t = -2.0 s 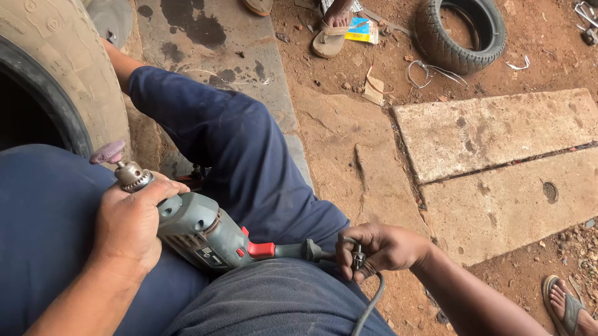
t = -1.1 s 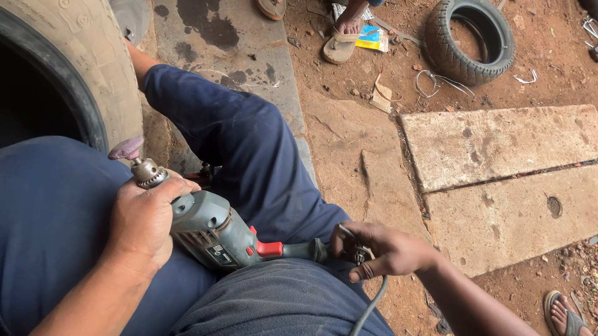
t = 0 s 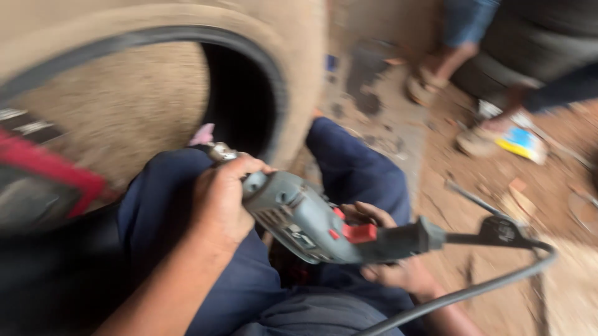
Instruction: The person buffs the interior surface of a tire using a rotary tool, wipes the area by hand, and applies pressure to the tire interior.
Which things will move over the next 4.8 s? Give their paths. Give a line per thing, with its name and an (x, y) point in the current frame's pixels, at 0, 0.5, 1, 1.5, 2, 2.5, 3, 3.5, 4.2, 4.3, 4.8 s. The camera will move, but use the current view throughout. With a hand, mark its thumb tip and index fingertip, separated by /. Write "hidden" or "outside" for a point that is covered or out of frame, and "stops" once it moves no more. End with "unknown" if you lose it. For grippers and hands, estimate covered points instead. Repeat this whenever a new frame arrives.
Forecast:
grey corded drill with pink grinding stone: (304, 222) (306, 204) (45, 208) outside outside (10, 207) outside outside outside outside outside
left hand: (253, 162)/(255, 163) (206, 109)/(208, 126) outside outside outside outside unknown
right hand: (365, 271)/(361, 209) (391, 261)/(406, 225) (132, 254)/(100, 210) outside (25, 190)/outside (50, 193)/(21, 171) (48, 204)/(24, 179) (50, 204)/(29, 179) (17, 199)/outside outside (20, 198)/(0, 178)

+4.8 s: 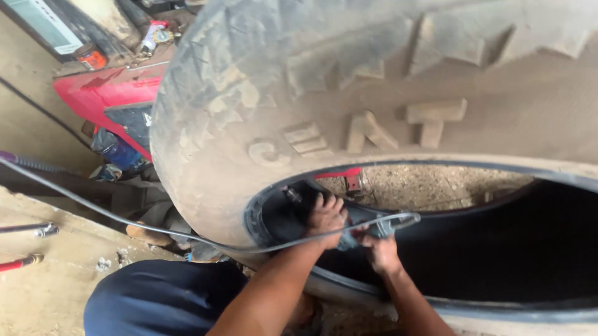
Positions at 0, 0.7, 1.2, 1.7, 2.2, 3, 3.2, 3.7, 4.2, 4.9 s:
left hand: (338, 228)/(341, 213) (342, 219)/(340, 205) (342, 215)/(340, 206) (336, 210)/(335, 200) (338, 211)/(335, 202) (338, 226)/(335, 208) (335, 220)/(332, 204) (338, 221)/(335, 205) (338, 219)/(335, 204) (338, 232)/(336, 215)
right hand: (364, 242)/(365, 227) (359, 236)/(362, 225) (357, 238)/(361, 224) (352, 231)/(355, 218) (354, 233)/(356, 220) (354, 240)/(354, 230) (349, 234)/(352, 220) (349, 237)/(353, 223) (348, 236)/(352, 223) (353, 240)/(356, 228)

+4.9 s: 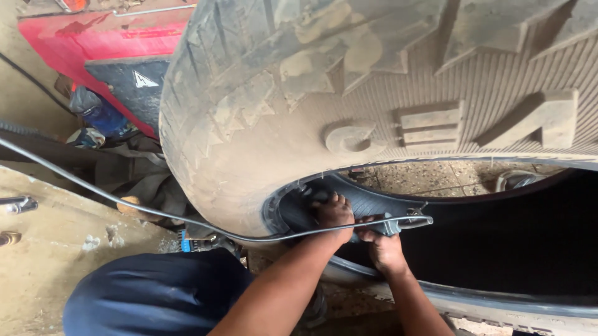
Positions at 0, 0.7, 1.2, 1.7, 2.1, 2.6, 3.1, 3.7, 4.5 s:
left hand: (345, 225)/(343, 205) (348, 215)/(347, 197) (348, 215)/(345, 195) (347, 219)/(345, 198) (342, 236)/(350, 210) (338, 237)/(345, 207) (344, 227)/(346, 207) (344, 224)/(343, 207) (347, 221)/(348, 203)

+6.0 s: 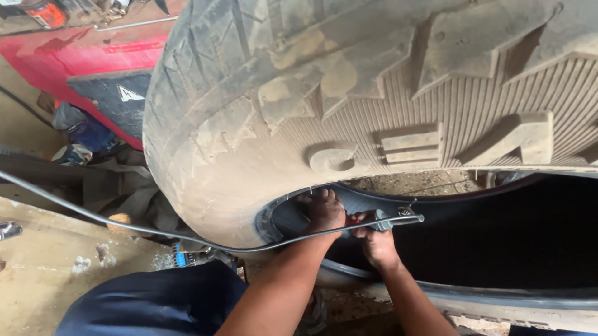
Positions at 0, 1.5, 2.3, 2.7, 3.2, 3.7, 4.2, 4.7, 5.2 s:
grey corded drill with pink grinding stone: (352, 224) (359, 226) (364, 254) (362, 237) (354, 232) (348, 223) (355, 221) (363, 214) (363, 220)
left hand: (337, 216)/(335, 199) (348, 197)/(347, 202) (357, 220)/(362, 225) (345, 205)/(347, 207) (334, 200)/(322, 202) (335, 187)/(312, 192) (341, 189)/(313, 200) (357, 192)/(350, 178) (348, 241)/(348, 196)
right hand: (357, 232)/(360, 218) (379, 258)/(381, 236) (474, 327)/(488, 317) (443, 317)/(439, 258) (376, 242)/(379, 227) (370, 232)/(372, 216) (374, 229)/(377, 214) (374, 223)/(373, 208) (375, 228)/(377, 215)

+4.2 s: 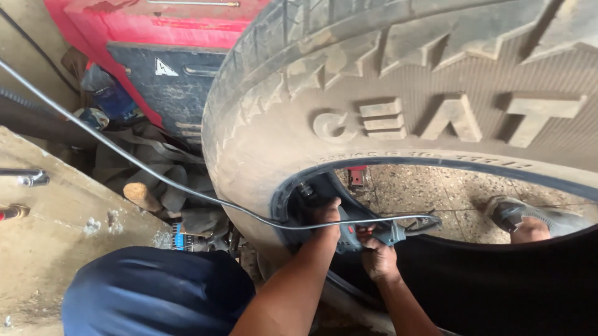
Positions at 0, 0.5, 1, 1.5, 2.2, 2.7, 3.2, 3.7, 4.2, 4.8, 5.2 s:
left hand: (340, 199)/(312, 206) (356, 204)/(351, 189) (339, 249)/(346, 207) (343, 249)/(346, 205) (343, 242)/(345, 201) (347, 247)/(349, 204) (345, 242)/(349, 206) (343, 242)/(348, 204) (345, 242)/(349, 205) (346, 247)/(349, 210) (344, 240)/(348, 206)

